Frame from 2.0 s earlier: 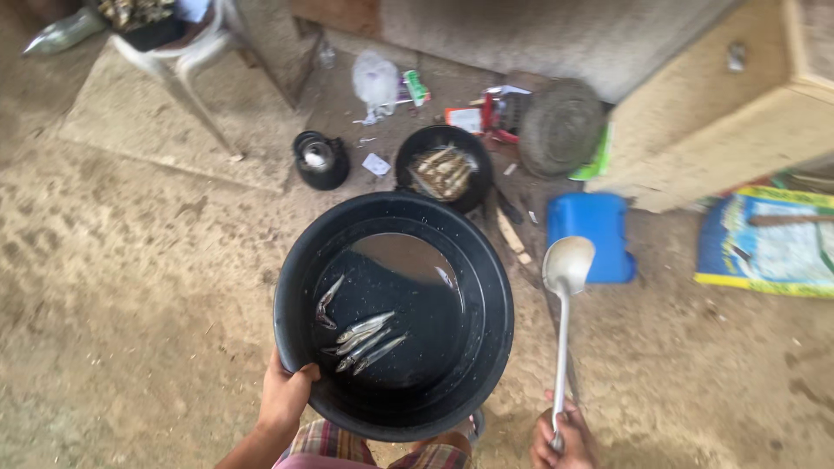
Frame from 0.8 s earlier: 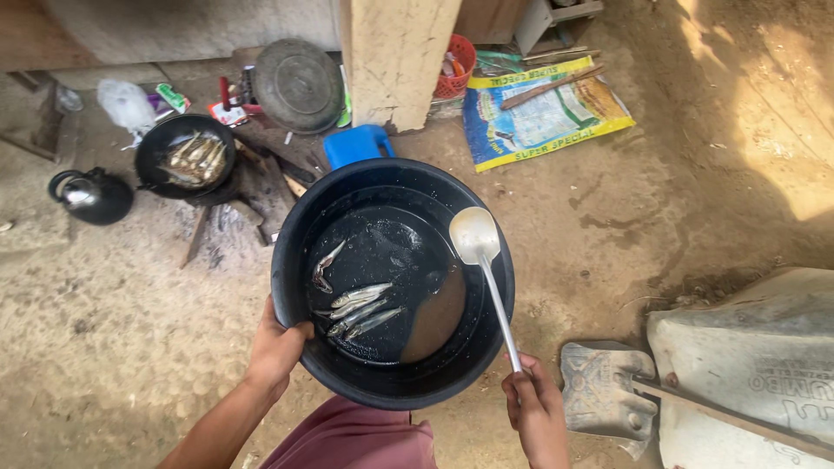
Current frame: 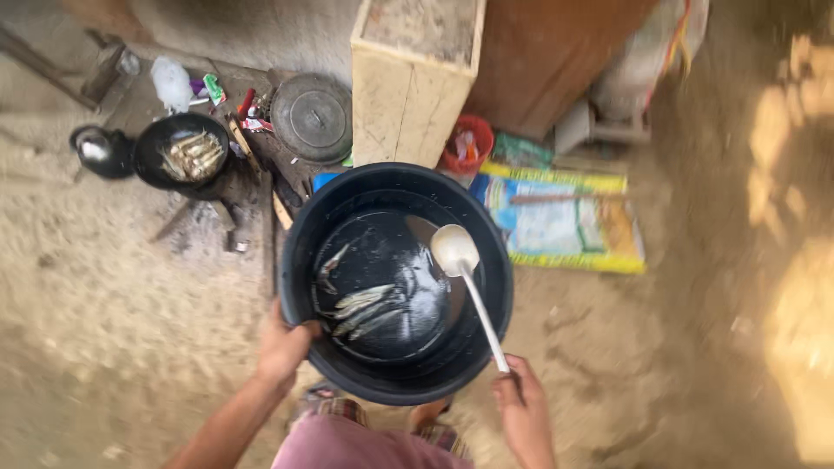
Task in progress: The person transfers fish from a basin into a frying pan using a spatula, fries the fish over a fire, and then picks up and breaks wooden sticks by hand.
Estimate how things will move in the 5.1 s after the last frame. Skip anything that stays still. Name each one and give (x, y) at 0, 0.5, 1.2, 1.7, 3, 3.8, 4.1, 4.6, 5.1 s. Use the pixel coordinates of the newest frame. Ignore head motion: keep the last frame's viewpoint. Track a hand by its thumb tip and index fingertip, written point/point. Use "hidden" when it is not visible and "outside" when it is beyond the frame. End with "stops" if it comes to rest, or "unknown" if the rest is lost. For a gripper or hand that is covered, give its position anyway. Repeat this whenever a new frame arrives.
black plastic basin: (396, 283) (429, 195) (429, 81) (450, 24) (452, 21) (451, 11) (452, 8) (451, 4) outside
metal spatula: (476, 300) (519, 204) (513, 69) outside outside outside outside outside outside
left hand: (317, 323)/(304, 283) (386, 266)/(358, 237) (380, 131)/(351, 106) (406, 38)/(374, 17) (399, 43)/(381, 37) (401, 29)/(368, 35) (407, 36)/(385, 37) (406, 28)/(377, 33) outside
right hand: (506, 374)/(499, 358) (566, 264)/(554, 256) (540, 112)/(542, 101) (531, 22)/(530, 13) outside outside outside outside outside

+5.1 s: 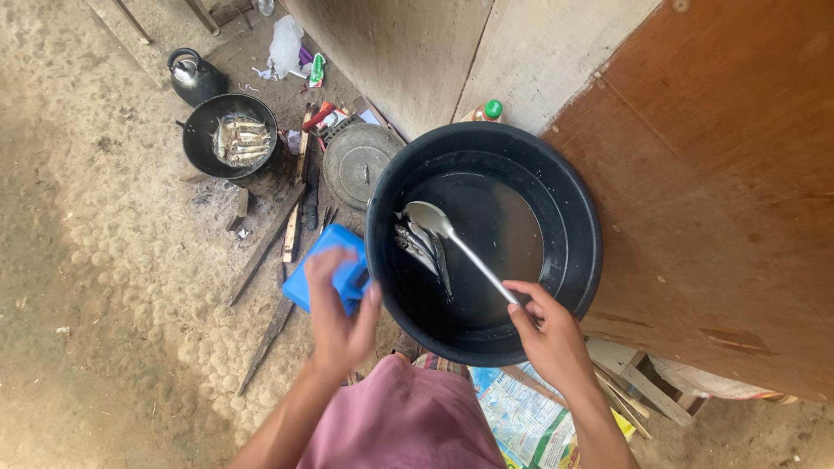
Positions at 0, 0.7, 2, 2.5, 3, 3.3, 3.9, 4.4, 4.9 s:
metal spatula: (467, 251) (486, 265) (522, 235) (515, 221) (345, 241) (152, 409) outside outside outside
left hand: (381, 275)/(352, 233) (389, 277)/(357, 228) (381, 279)/(367, 264) (376, 301)/(359, 279) (266, 378)/(269, 354) outside outside outside outside
right hand: (509, 310)/(502, 285) (522, 321)/(520, 298) (548, 309)/(545, 294) (540, 305)/(541, 289) (408, 319)/(400, 303) (218, 445)/(219, 435) outside outside outside

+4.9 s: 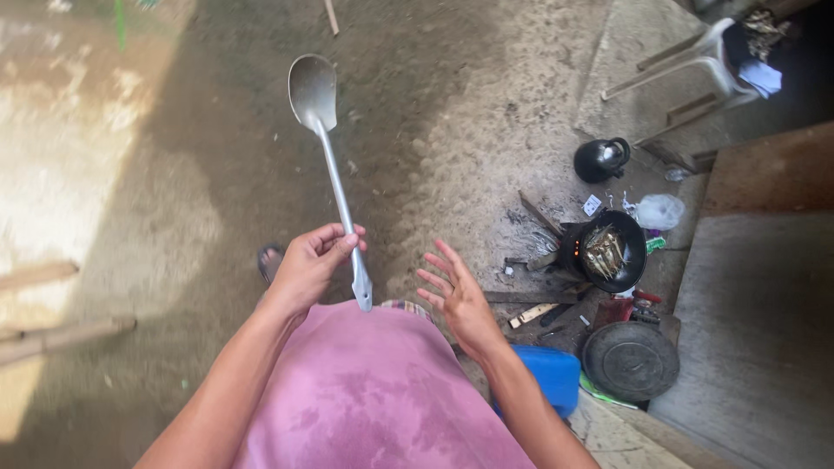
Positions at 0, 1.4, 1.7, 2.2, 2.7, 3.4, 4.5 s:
metal spatula: (334, 180) outside outside outside outside (803, 7) (809, 1)
left hand: (355, 240)/(364, 236) outside outside outside outside outside (768, 23)/(760, 23)
right hand: (428, 290)/(439, 244) outside outside outside outside outside/(795, 10) outside/(811, 1)

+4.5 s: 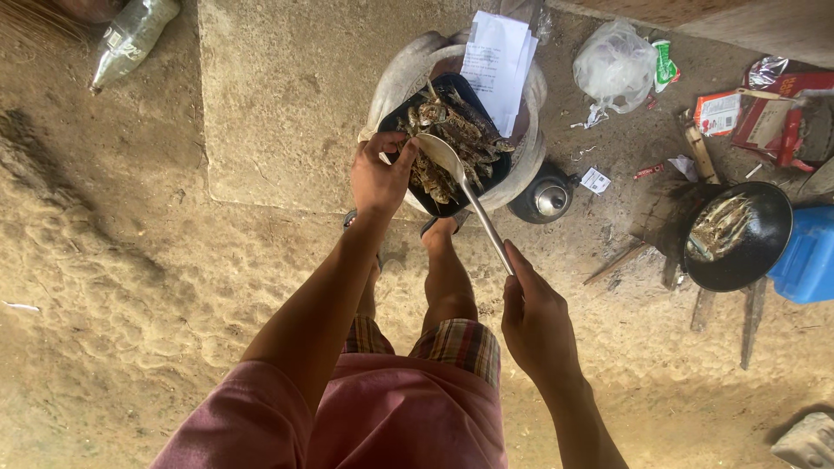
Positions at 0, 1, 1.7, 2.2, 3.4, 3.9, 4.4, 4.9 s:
metal spatula: (472, 202) (499, 210) (509, 189) (511, 197) (526, 190) (526, 194) (571, 127) (569, 136)
black square tray of fried fish: (444, 143) (446, 146) (444, 150) (436, 153) (437, 145) (436, 138) (427, 151) (419, 151)
left hand: (416, 143)/(401, 138) (418, 134)/(401, 113) (412, 123)/(410, 118) (353, 140)/(356, 129) (386, 152)/(379, 143) (382, 139)/(377, 127) (350, 136)/(351, 150) (363, 160)/(364, 169)
right hand: (509, 279)/(508, 240) (528, 283)/(530, 249) (539, 266)/(539, 232) (537, 274)/(539, 239) (539, 264)/(550, 231) (541, 272)/(546, 243) (568, 202)/(555, 202) (543, 177)/(531, 180)

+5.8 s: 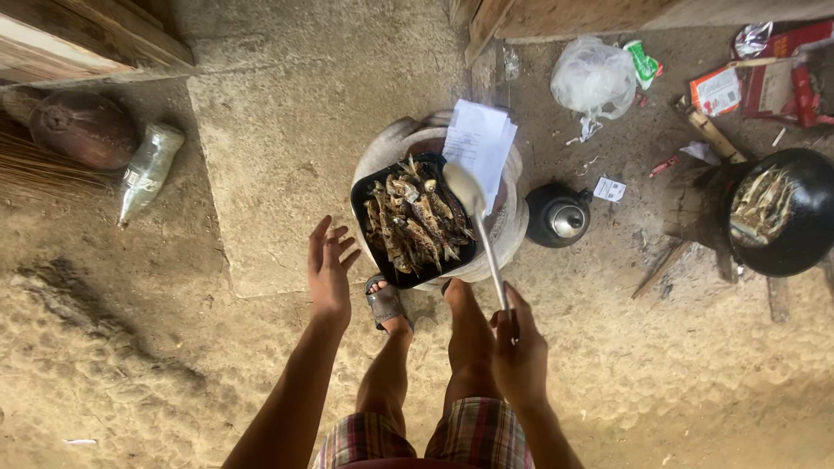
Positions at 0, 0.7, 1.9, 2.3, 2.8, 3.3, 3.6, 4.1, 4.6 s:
metal spatula: (487, 245) (479, 232) (464, 227) (513, 234) (506, 223) (499, 266) (556, 334) outside outside
left hand: (328, 233)/(326, 218) (338, 227)/(335, 214) (339, 223)/(337, 213) (353, 236)/(339, 229) (363, 261)/(350, 239) (380, 331)/(365, 293) (341, 377)/(374, 353) outside outside
right hand: (505, 315)/(506, 288) (495, 304)/(501, 273) (507, 296)/(505, 263) (530, 319)/(536, 291) (507, 304)/(512, 278) (516, 357)/(504, 334) (572, 458)/(556, 417) outside outside

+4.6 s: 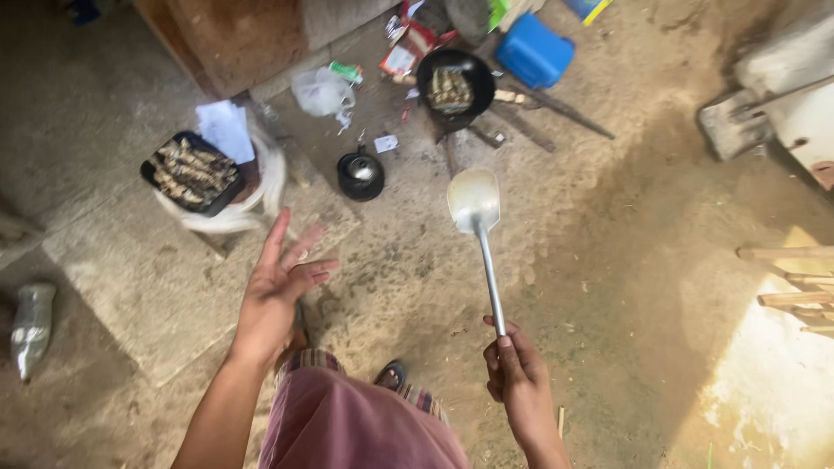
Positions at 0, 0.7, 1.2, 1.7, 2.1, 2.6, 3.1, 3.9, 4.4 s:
metal spatula: (486, 258) (520, 296) (456, 312) (408, 296) (424, 307) (418, 335) (484, 364) (491, 336) (561, 316)
left hand: (303, 267)/(299, 219) (287, 259)/(284, 279) (192, 289)/(222, 266) (182, 284)/(212, 239) (188, 285)/(220, 242) (183, 306)/(226, 275) (169, 296)/(208, 280) (216, 289)/(255, 281) (343, 285)/(368, 276)
right hand: (504, 340)/(488, 320) (495, 390)/(491, 363) (404, 407)/(413, 377) (359, 388)/(367, 361) (376, 394)/(381, 369) (360, 415)/(361, 403) (370, 412)/(378, 451) (380, 390)/(388, 427) (464, 384)/(483, 414)

